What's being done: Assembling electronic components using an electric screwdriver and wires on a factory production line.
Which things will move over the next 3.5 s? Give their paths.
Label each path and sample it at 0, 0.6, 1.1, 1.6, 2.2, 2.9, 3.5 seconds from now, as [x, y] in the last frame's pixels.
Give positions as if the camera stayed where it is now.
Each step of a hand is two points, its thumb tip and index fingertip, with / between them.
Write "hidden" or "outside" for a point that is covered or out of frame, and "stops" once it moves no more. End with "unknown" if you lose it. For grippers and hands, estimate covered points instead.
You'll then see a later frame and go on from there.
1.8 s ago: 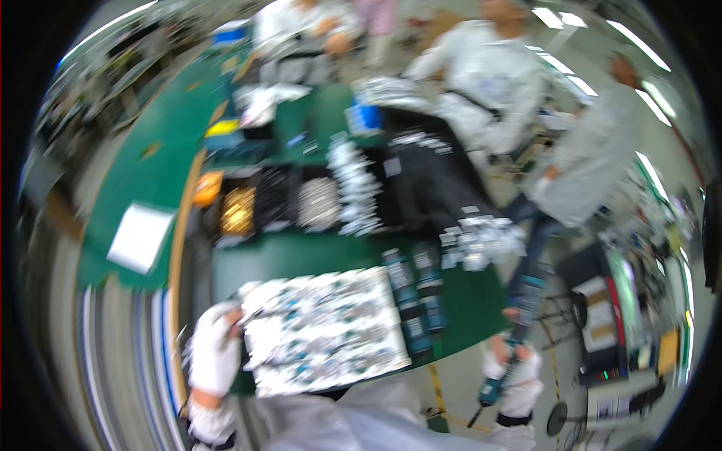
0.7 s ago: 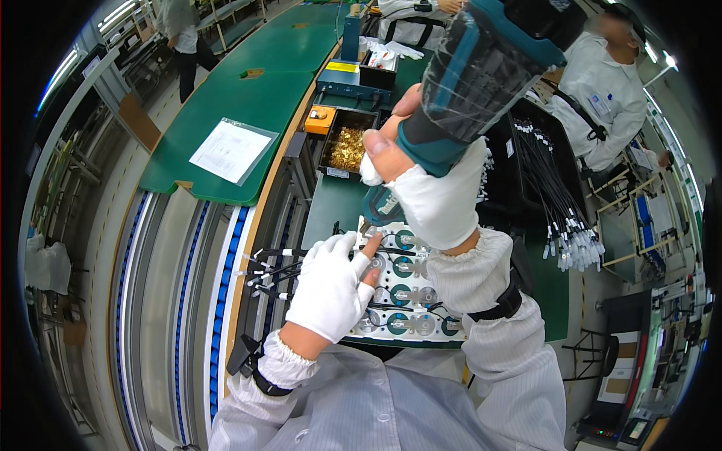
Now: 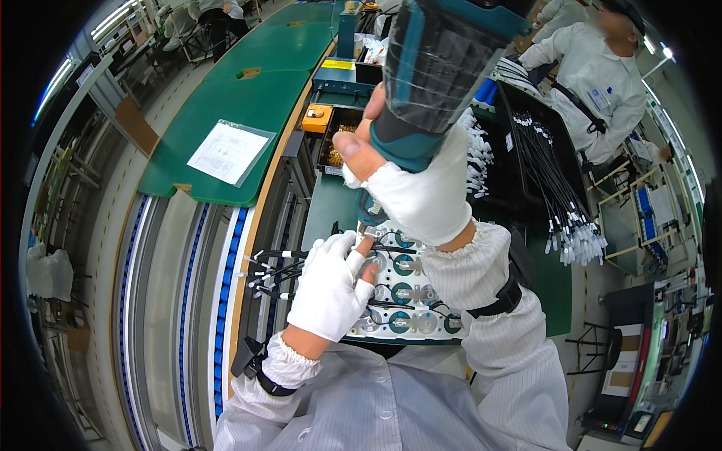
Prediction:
teal and black electric screwdriver: [412, 126] [375, 120] [386, 123] [381, 132] [486, 138] [435, 154] [408, 173]
left hand: [372, 270]/[368, 242] [370, 267]/[368, 242] [373, 267]/[370, 242] [372, 266]/[370, 238] [388, 299]/[373, 266] [378, 290]/[365, 256] [380, 295]/[370, 265]
right hand: [341, 144]/[363, 115] [326, 171]/[333, 121] [347, 169]/[355, 124] [320, 159]/[341, 160] [349, 170]/[363, 163] [341, 218]/[358, 175] [331, 231]/[347, 210]

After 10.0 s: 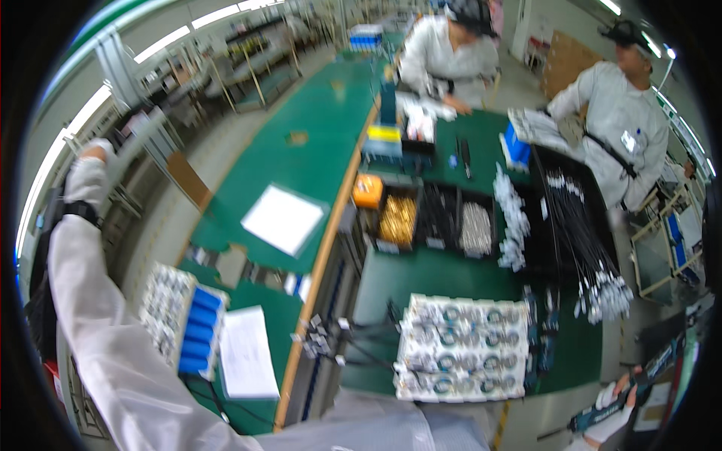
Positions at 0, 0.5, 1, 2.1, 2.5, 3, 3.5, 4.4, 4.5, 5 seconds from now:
teal and black electric screwdriver: [626, 392] [567, 362] [498, 341] [441, 409] [417, 440] [598, 365] [573, 356] hidden hidden hidden
left hand: [107, 158]/[103, 154] [328, 317]/[342, 309] [400, 371]/[394, 365] [411, 371]/[396, 369] [410, 370]/[398, 366] [400, 287]/[394, 279] [430, 238]/[425, 229] [413, 225]/[406, 223] [406, 250]/[409, 240] [428, 352]/[428, 345]
right hand: [636, 386]/[632, 369] [611, 375]/[637, 308] [443, 357]/[473, 290] [451, 413]/[472, 367] outside/[464, 403] [585, 371]/[603, 353] [556, 370]/[566, 358] [461, 246]/[461, 242] [459, 243]/[457, 240] [459, 232]/[461, 231]

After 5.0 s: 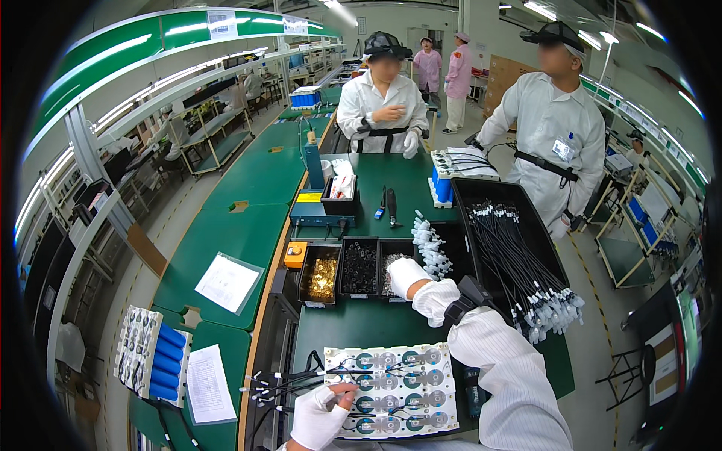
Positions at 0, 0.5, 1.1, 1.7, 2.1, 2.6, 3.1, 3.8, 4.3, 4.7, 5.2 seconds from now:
black wire harness with white connectors: [310, 373] [310, 373] [310, 373] [310, 373] [310, 373] [310, 373] [310, 373] [329, 370] [318, 369] [311, 365] [324, 366]
small black plastic clip: hidden hidden hidden [365, 378] [364, 378] [355, 360] [369, 376] hidden hidden hidden hidden
small silver screw: hidden hidden hidden hidden [366, 396] [374, 375] [371, 391] hidden hidden hidden hidden
left hand: [352, 395]/[352, 389] [350, 393]/[352, 386] [359, 393]/[359, 387] [364, 393]/[361, 384] [363, 398]/[361, 387] [347, 378]/[350, 365] [365, 402]/[369, 374] [317, 373]/[314, 364] [330, 371]/[323, 369] stops
right hand: [391, 278]/[394, 277] [389, 272]/[392, 272] [377, 385]/[361, 380] [383, 391]/[367, 388] [378, 400]/[368, 391] [383, 375]/[378, 372] [377, 390]/[372, 388] [341, 375]/[345, 367] [340, 373]/[343, 360] [336, 370]/[338, 362] [367, 377]/[366, 369]

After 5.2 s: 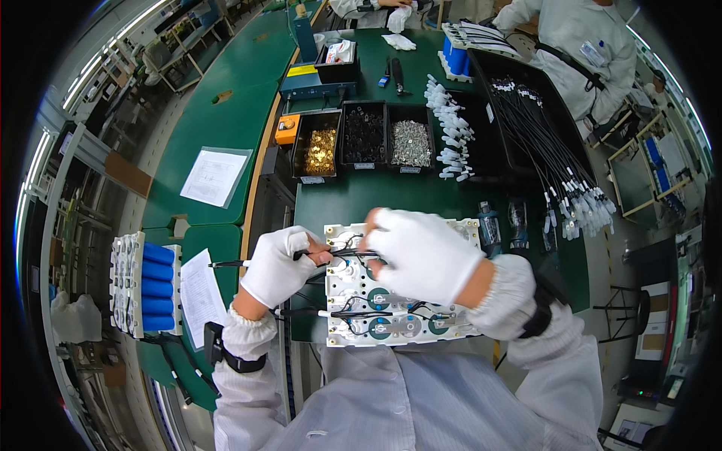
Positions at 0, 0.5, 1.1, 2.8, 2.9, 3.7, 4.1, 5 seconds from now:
teal and black electric screwdriver with taped grip: [518, 228] [518, 228] [518, 228] [518, 228] [518, 230] [522, 259] [604, 284] [369, 166]
left hand: [327, 258]/[318, 255] [329, 263]/[321, 255] [328, 260]/[316, 253] [327, 264]/[322, 257] [325, 265]/[320, 259] [330, 268]/[323, 259] [328, 267]/[323, 261] [334, 259]/[334, 248]
right hand: [378, 262]/[377, 252] [391, 272]/[391, 267] [398, 268]/[393, 260] [401, 258]/[412, 243] [423, 261]/[437, 246] [515, 295]/[520, 282] [591, 331]/[572, 306] [362, 210]/[320, 216]

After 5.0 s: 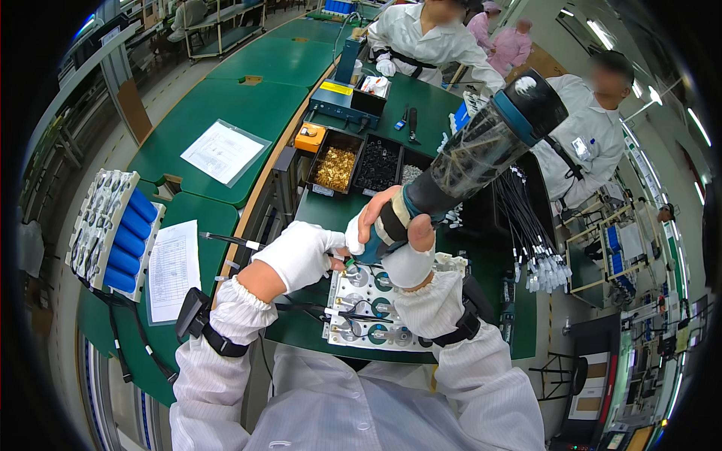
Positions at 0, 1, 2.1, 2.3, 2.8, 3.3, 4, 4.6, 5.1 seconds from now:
teal and black electric screwdriver with taped grip: [434, 192] [437, 211] [423, 191] [408, 172] [379, 165] [465, 149] [482, 318] [503, 288] [503, 288]
black wire harness with white connectors: [327, 255] [278, 260] [294, 260] stops
left hand: [339, 266]/[343, 256] [338, 287]/[342, 263] [366, 296]/[354, 261] [366, 293]/[354, 262] [354, 288]/[349, 257] [350, 221]/[346, 212] [361, 182]/[359, 183] [374, 170]/[378, 170] [369, 164]/[370, 164]
right hand: [428, 221]/[365, 220] [413, 261]/[362, 219] [371, 238]/[354, 210] [364, 212]/[352, 201] [355, 213]/[339, 203] [452, 231]/[466, 188] [474, 339]/[487, 338] [414, 286]/[413, 283] [411, 309]/[408, 309]

